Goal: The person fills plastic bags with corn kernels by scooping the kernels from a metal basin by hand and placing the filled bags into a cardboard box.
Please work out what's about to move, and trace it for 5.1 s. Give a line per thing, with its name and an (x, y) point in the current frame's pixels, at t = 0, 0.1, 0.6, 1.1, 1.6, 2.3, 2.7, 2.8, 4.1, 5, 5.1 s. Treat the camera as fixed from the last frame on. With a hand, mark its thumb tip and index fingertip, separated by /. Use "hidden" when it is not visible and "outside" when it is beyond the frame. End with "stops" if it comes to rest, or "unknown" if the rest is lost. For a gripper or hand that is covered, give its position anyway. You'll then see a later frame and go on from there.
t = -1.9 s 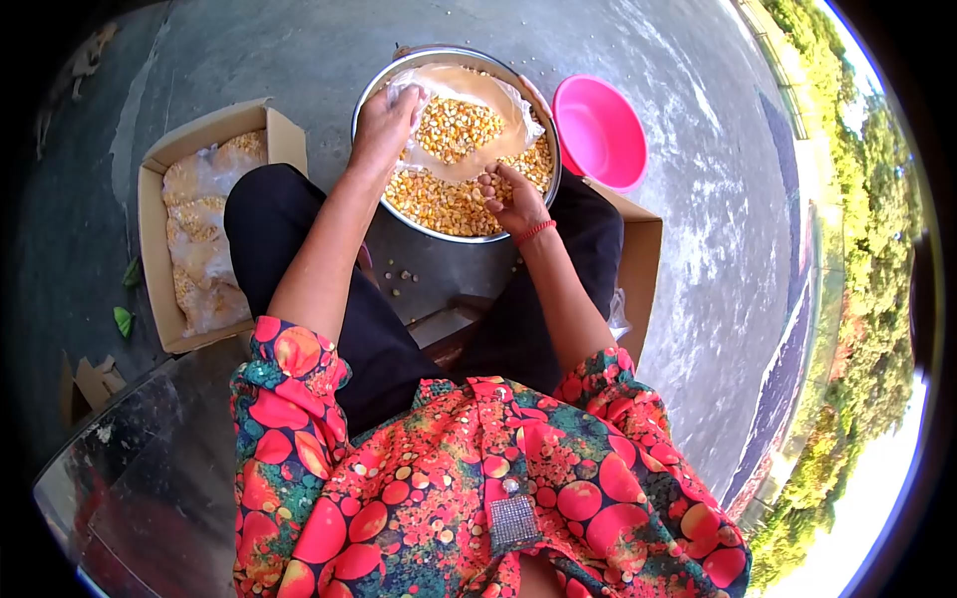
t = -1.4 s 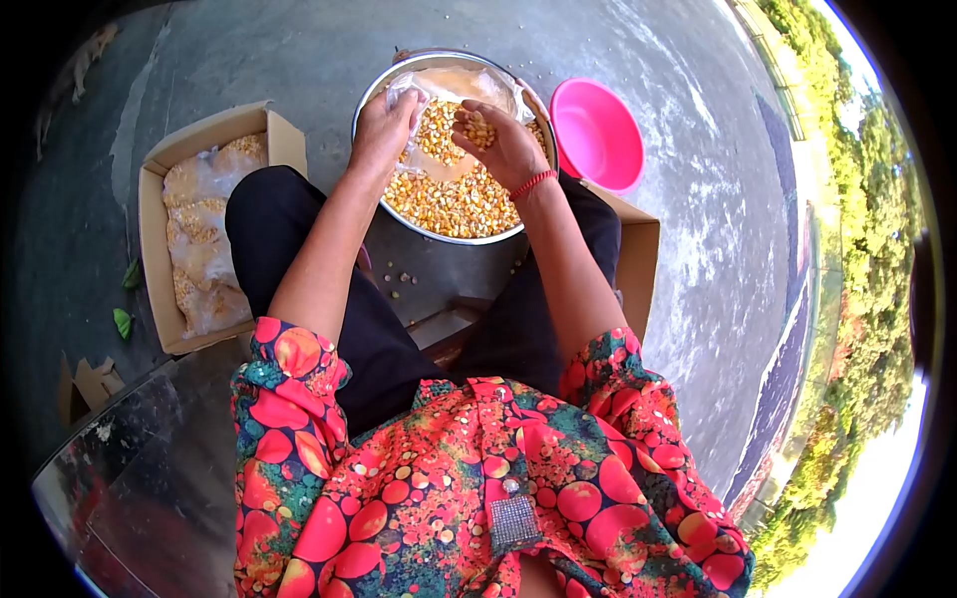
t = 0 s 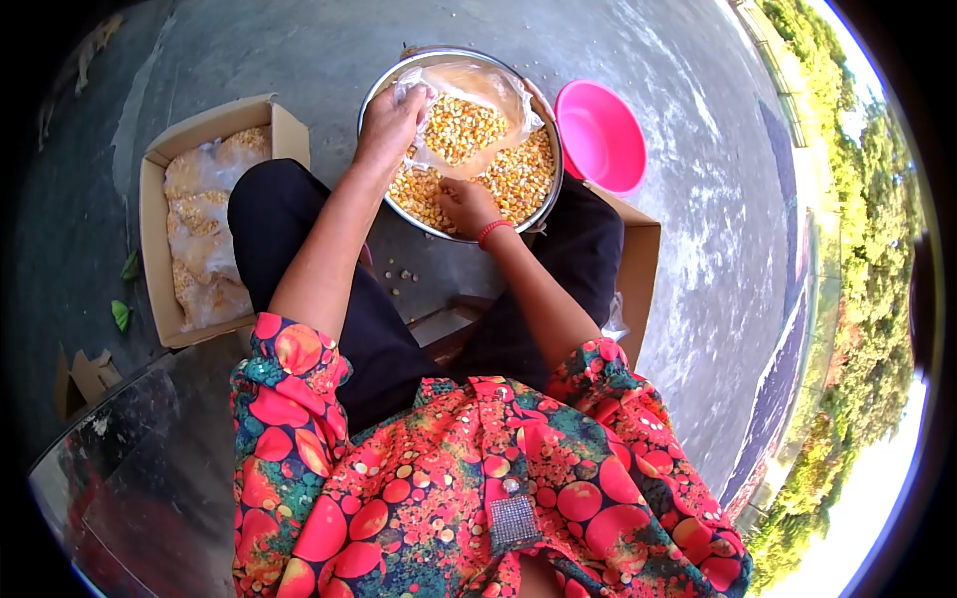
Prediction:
right hand: (437, 196)/(443, 194) (453, 182)/(451, 190) (492, 172)/(484, 174) (493, 183)/(483, 180) (491, 188)/(479, 189) (484, 102)/(472, 95) (481, 144)/(465, 150) (470, 174)/(460, 178) (464, 189)/(461, 191) (487, 140)/(471, 145) (487, 124)/(471, 124)

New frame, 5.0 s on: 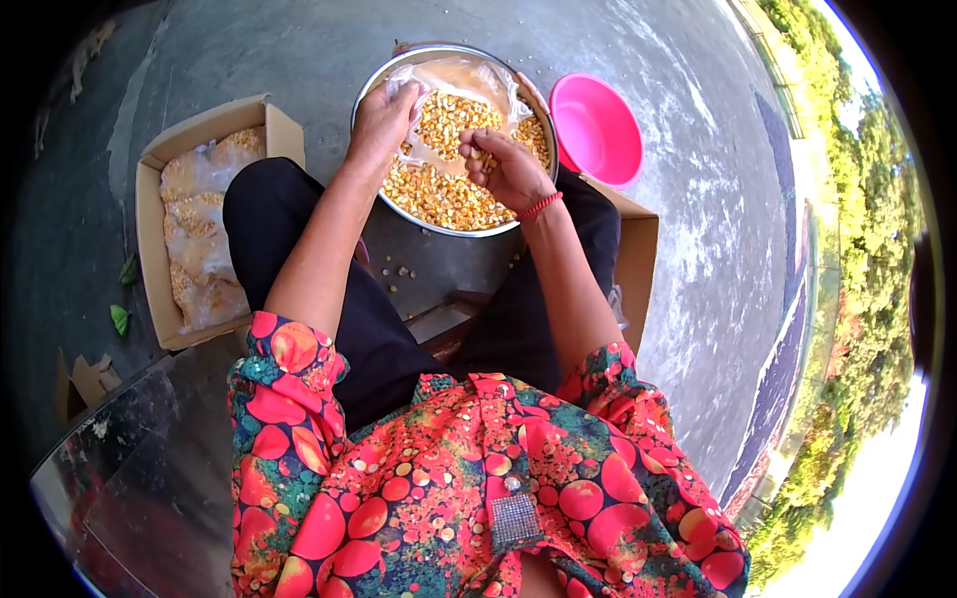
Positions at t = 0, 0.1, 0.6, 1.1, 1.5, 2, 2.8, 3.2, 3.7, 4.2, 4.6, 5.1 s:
right hand: (479, 134)/(463, 139) (479, 117)/(463, 118) (481, 104)/(466, 99) (458, 194)/(462, 174) (424, 195)/(427, 185) (475, 167)/(463, 179) (482, 100)/(475, 95) (449, 193)/(444, 181) (420, 192)/(422, 175) (468, 176)/(461, 180) (466, 140)/(451, 146) (501, 111)/(504, 83)

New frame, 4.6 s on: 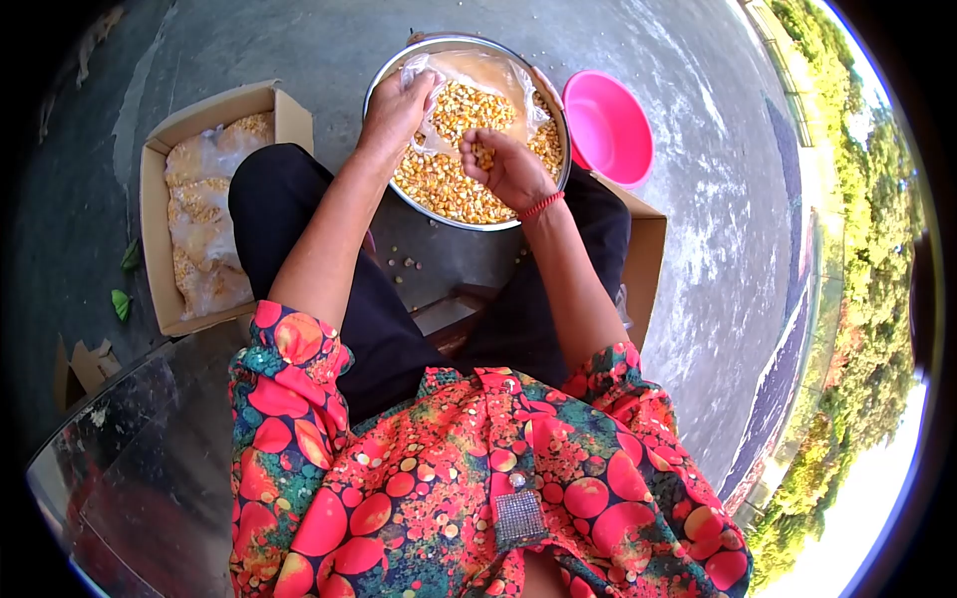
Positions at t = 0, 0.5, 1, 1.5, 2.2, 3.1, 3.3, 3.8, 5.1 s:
clear plastic bag of corn kernels: (471, 105) (472, 108) (491, 115) (493, 121) (496, 119) (465, 89) (464, 88) (485, 87) (503, 106)
left hand: (436, 71)/(445, 79) (432, 67)/(443, 77) (471, 70)/(482, 74) (463, 107)/(479, 78) (438, 84)/(444, 61) (386, 55)/(392, 64) (387, 60)/(395, 66) (430, 54)/(446, 38) (462, 77)/(481, 79)
right hand: (480, 133)/(465, 138) (517, 105)/(521, 77) (539, 128)/(533, 107) (532, 115)/(527, 106) (562, 113)/(561, 110) (563, 50)/(559, 29) (553, 55)/(549, 34) (573, 72)/(571, 49) (450, 167)/(461, 157)

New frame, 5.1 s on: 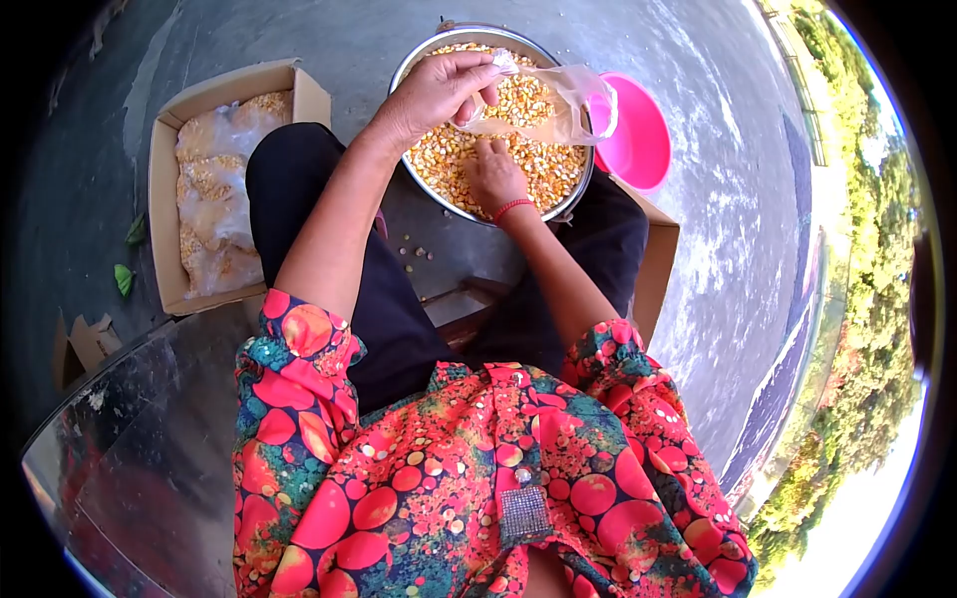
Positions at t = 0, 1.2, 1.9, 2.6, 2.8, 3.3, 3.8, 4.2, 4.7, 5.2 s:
right hand: (471, 159)/(482, 150) (560, 84)/(545, 85) (530, 123)/(512, 117) (468, 184)/(465, 176) (493, 176)/(495, 171) (535, 142)/(526, 145) (553, 94)/(537, 92) (564, 80)/(544, 78) (523, 174)/(528, 164) (439, 183)/(446, 174)

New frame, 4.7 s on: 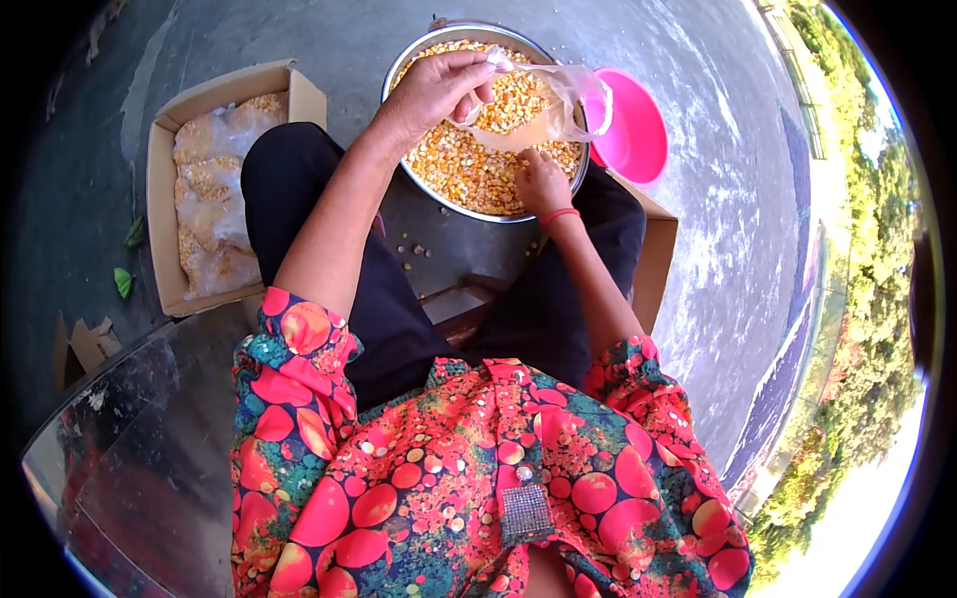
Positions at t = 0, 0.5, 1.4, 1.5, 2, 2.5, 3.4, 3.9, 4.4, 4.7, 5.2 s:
clear plastic bag of corn kernels: (528, 105) (527, 102) (524, 98) (507, 103) (525, 99) (525, 103) (527, 102) (515, 101) (503, 105) (529, 104) (503, 84)
right hand: (520, 170)/(525, 159) (436, 179)/(442, 170) (522, 113)/(509, 119) (532, 91)/(520, 90) (525, 144)/(513, 151) (479, 168)/(481, 148) (507, 142)/(499, 147) (537, 98)/(524, 102) (538, 88)/(514, 89) (493, 175)/(494, 167) (454, 186)/(463, 166)

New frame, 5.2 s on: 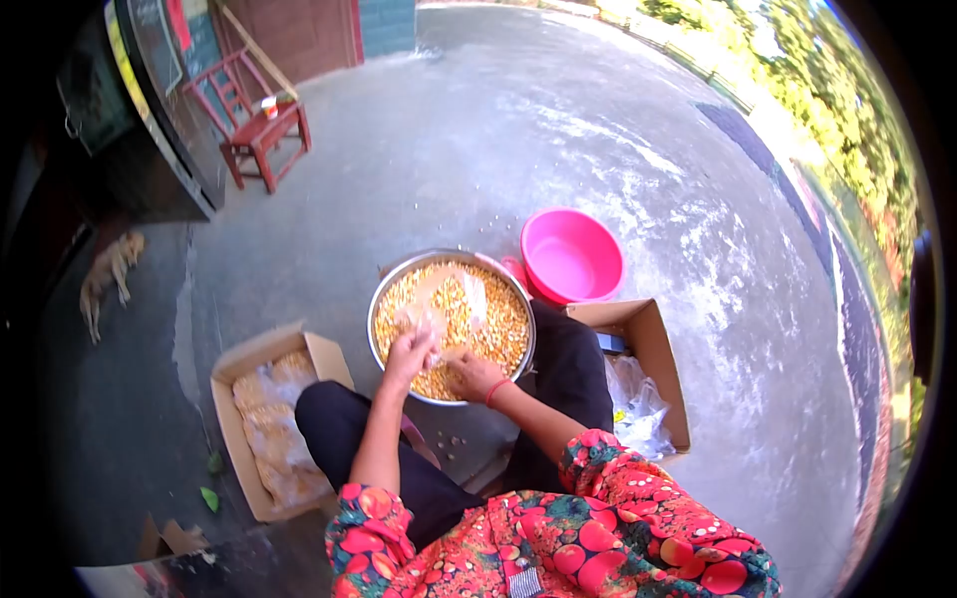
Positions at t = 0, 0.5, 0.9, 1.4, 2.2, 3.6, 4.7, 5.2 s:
clear plastic bag of corn kernels: (444, 303) (446, 314) (450, 312) (453, 317) (460, 321) (489, 328) (462, 344) (461, 360)
left hand: (431, 337)/(437, 336) (438, 371)/(433, 365) (438, 366)/(438, 366) (407, 360)/(418, 361) (428, 362)/(431, 360) (460, 301)/(459, 288) (449, 335)/(452, 340) (453, 387)/(428, 346)
right hand: (451, 386)/(453, 367) (462, 347)/(458, 351) (461, 347)/(459, 355) (459, 360)/(460, 367) (474, 381)/(467, 382) (471, 383)/(472, 384) (473, 374)/(475, 366) (479, 343)/(471, 352)

